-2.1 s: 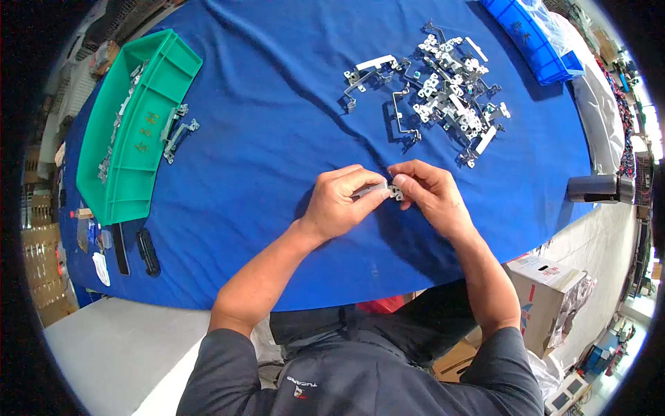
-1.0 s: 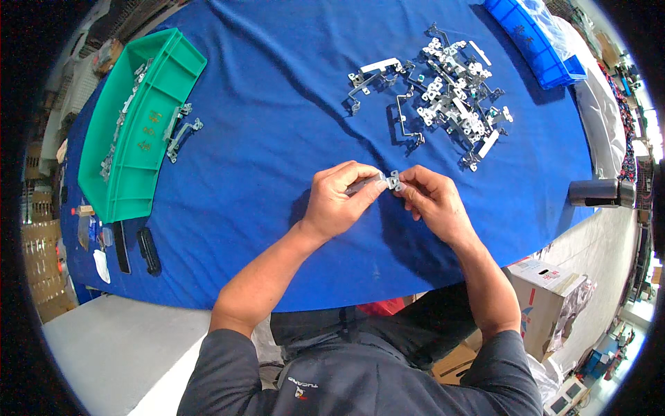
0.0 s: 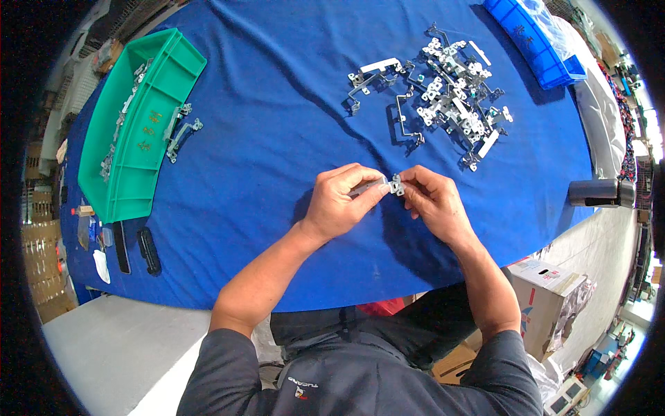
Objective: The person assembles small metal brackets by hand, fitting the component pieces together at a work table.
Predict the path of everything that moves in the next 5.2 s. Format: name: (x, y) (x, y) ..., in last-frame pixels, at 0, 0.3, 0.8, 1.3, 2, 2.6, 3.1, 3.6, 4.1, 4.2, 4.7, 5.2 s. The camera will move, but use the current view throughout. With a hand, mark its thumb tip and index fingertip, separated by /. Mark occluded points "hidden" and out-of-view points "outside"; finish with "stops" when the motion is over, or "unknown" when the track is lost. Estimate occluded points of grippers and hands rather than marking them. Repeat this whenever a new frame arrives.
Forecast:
right hand: (401, 186)/(398, 184) (402, 180)/(394, 177) (403, 183)/(398, 182) (399, 184)/(394, 182) (403, 185)/(399, 183) (416, 168)/(409, 168) (401, 185)/(396, 184) (401, 182)/(397, 181) (401, 186)/(398, 184) (401, 185)/(398, 184) (399, 184)/(392, 182) (402, 184)/(398, 184)

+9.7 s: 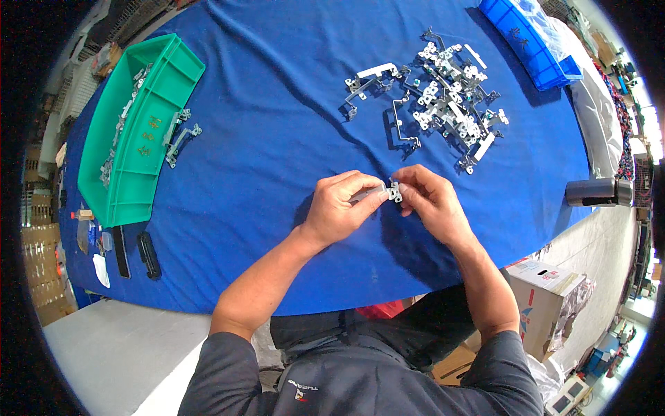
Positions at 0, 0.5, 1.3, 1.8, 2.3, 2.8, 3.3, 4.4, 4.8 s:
right hand: (401, 186)/(395, 182) (410, 174)/(408, 176) (400, 188)/(397, 189) (411, 173)/(405, 172) (400, 188)/(397, 185) (398, 188)/(397, 186) (399, 187)/(395, 186) (399, 188)/(395, 188) (400, 183)/(397, 183)

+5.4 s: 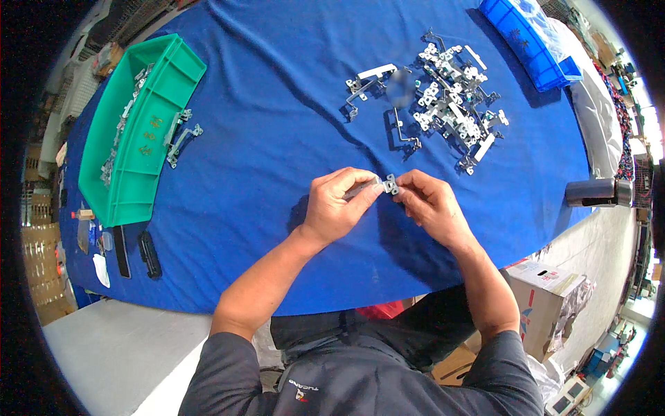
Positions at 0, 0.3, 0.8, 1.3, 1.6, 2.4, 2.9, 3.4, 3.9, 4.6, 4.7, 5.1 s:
right hand: (399, 191)/(396, 188) (399, 190)/(397, 187) (398, 184)/(392, 185) (397, 191)/(394, 191) (402, 183)/(396, 182) (398, 190)/(396, 189) (400, 190)/(398, 187) (401, 185)/(392, 182) (413, 173)/(410, 174) (398, 192)/(397, 190) stops

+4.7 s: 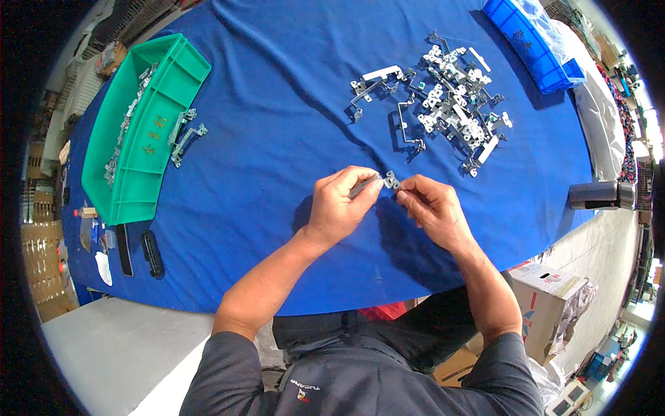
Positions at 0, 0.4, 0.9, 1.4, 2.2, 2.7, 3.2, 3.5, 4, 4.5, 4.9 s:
right hand: (401, 195)/(400, 192) (397, 194)/(397, 191) (410, 181)/(410, 181) (399, 195)/(397, 193) (413, 179)/(413, 181) (398, 192)/(399, 192) (404, 186)/(403, 187) (400, 193)/(399, 193) stops

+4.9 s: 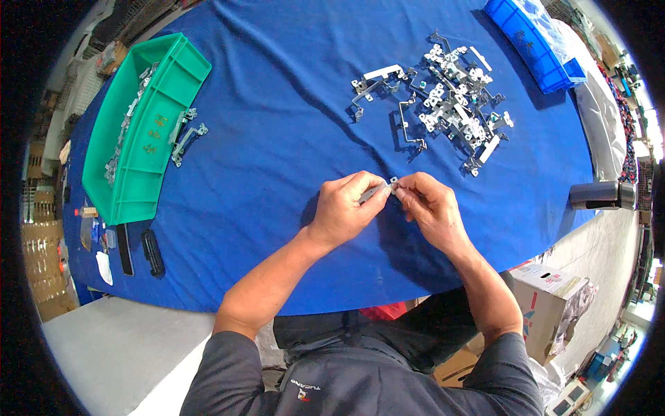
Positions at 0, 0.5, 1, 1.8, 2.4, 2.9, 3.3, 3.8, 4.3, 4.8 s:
left hand: (385, 187)/(380, 183) (377, 178)/(374, 178) (386, 189)/(380, 186) (383, 185)/(378, 180) (377, 178)/(375, 177) (383, 183)/(378, 180) (379, 181)/(376, 179) (381, 182)/(378, 178) (385, 184)/(385, 175) (367, 176)/(381, 161)
right hand: (398, 194)/(399, 190) (399, 195)/(398, 192) (402, 188)/(404, 182) (400, 191)/(400, 184) (403, 189)/(401, 189) (399, 190)/(399, 187) (409, 185)/(407, 185) (397, 194)/(398, 191) (411, 185)/(413, 176) (412, 178)/(409, 180)

